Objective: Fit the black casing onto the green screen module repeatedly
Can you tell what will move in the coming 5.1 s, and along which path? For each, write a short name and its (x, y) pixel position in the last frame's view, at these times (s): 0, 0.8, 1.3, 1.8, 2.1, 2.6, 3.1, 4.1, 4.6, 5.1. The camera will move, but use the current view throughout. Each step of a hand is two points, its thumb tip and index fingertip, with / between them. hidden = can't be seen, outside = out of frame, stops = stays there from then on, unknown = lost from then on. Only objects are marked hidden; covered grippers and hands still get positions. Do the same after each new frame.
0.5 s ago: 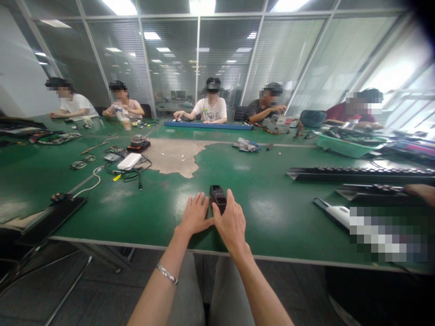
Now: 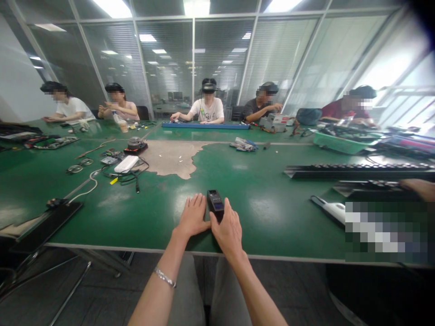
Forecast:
black plastic casing: (215, 204) (218, 197) (239, 203) (238, 204) (238, 205) (228, 195) (216, 199) (218, 206) (218, 203) (234, 192)
left hand: (211, 220)/(206, 198) (215, 222)/(208, 199) (220, 221)/(208, 198) (219, 220)/(209, 198) (220, 220)/(209, 199) (219, 221)/(208, 199) (214, 220)/(206, 197) (214, 218)/(209, 199) (212, 219)/(211, 198) (220, 222)/(209, 198)
right hand: (214, 212)/(227, 198) (217, 203)/(231, 189) (238, 208)/(253, 198) (236, 210)/(253, 199) (238, 211)/(251, 200) (228, 202)/(244, 189) (216, 204)/(229, 190) (217, 214)/(232, 199) (216, 211)/(231, 196) (233, 201)/(251, 189)

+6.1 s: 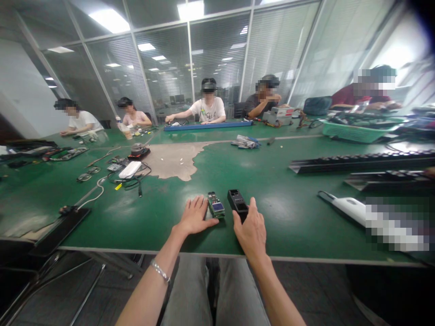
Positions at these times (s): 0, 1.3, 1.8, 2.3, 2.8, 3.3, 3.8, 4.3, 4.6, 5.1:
black plastic casing: (239, 204) (214, 204) (215, 205) (215, 204) (238, 200) (239, 205) (239, 205) (223, 194) (217, 198) (216, 204)
right hand: (236, 211)/(253, 198) (215, 212)/(228, 195) (213, 212)/(230, 196) (215, 209)/(228, 193) (237, 205)/(254, 193) (237, 212)/(256, 199) (238, 213)/(255, 200) (225, 203)/(242, 189) (218, 204)/(232, 189) (217, 211)/(229, 195)

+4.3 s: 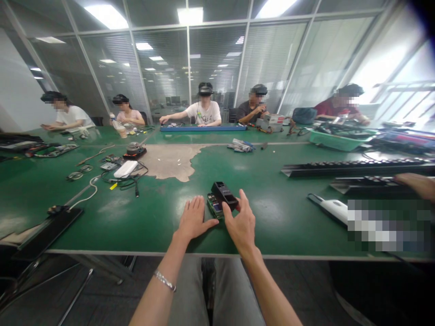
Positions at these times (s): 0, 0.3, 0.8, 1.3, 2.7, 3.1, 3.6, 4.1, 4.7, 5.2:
black plastic casing: (224, 195) (219, 198) (217, 205) (217, 205) (216, 207) (223, 197) (236, 206) (237, 206) (235, 201) (214, 203)
left hand: (218, 221)/(206, 198) (216, 221)/(204, 197) (215, 223)/(204, 196) (214, 222)/(204, 196) (198, 203)/(201, 205) (206, 208)/(201, 197) (219, 226)/(205, 200) (220, 226)/(208, 201) (220, 228)/(204, 198) (214, 226)/(202, 197)
right hand: (227, 204)/(242, 191) (220, 204)/(233, 190) (218, 212)/(230, 196) (214, 213)/(232, 195) (215, 213)/(229, 197) (224, 206)/(244, 193) (235, 211)/(253, 198) (235, 211)/(254, 197) (235, 207)/(254, 195) (214, 208)/(229, 191)

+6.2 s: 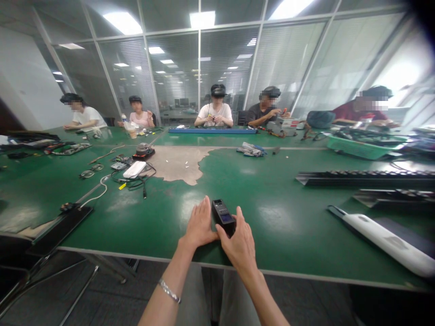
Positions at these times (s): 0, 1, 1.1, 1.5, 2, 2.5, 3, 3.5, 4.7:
black plastic casing: (224, 216) (246, 209) (247, 211) (246, 214) (247, 215) (242, 210) (224, 210) (223, 215) (224, 214)
left hand: (220, 233)/(209, 198) (228, 237)/(211, 202) (229, 237)/(211, 204) (230, 237)/(213, 206) (230, 237)/(214, 208) (229, 238)/(213, 204) (223, 235)/(211, 204) (221, 233)/(209, 202) (220, 232)/(212, 203)
right hand: (221, 225)/(239, 207) (244, 216)/(262, 203) (246, 218)/(263, 206) (245, 221)/(264, 208) (247, 222)/(261, 210) (244, 216)/(264, 204) (224, 216)/(240, 200) (223, 224)/(238, 207) (224, 220)/(237, 204)

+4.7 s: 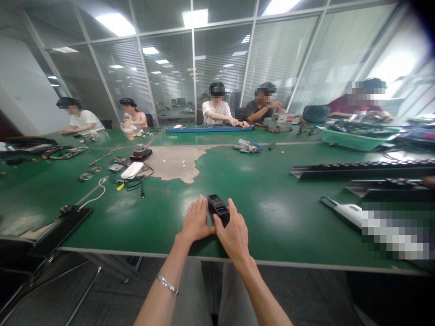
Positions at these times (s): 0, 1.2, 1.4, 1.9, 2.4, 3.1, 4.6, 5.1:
black plastic casing: (219, 209) (240, 210) (241, 210) (239, 211) (222, 205) (220, 212) (221, 210) (243, 207)
left hand: (216, 227)/(208, 200) (225, 231)/(212, 205) (225, 231)/(212, 204) (225, 232)/(210, 202) (223, 234)/(206, 197) (219, 231)/(206, 196) (217, 228)/(206, 196) (223, 231)/(205, 196)
right hand: (219, 215)/(231, 199) (238, 218)/(256, 204) (239, 218)/(256, 203) (239, 217)/(252, 204) (222, 211)/(237, 196) (219, 221)/(233, 204) (218, 214)/(231, 203) (239, 213)/(254, 203)

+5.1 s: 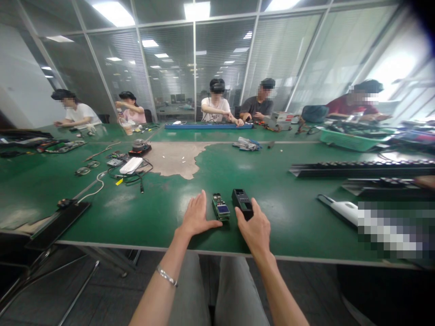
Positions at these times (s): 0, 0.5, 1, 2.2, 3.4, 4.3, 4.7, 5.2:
black plastic casing: (243, 203) (244, 206) (244, 207) (220, 200) (220, 205) (243, 202) (244, 206) (244, 207)
left hand: (223, 226)/(206, 191) (223, 226)/(206, 191) (223, 223)/(209, 197) (215, 222)/(205, 192) (215, 220)/(207, 194) (224, 225)/(211, 200) stops
right hand: (240, 208)/(254, 199) (239, 212)/(256, 201) (241, 214)/(256, 202) (219, 209)/(232, 194) (220, 212)/(232, 199) (239, 209)/(254, 199) (241, 212)/(256, 202) (241, 214)/(258, 201)

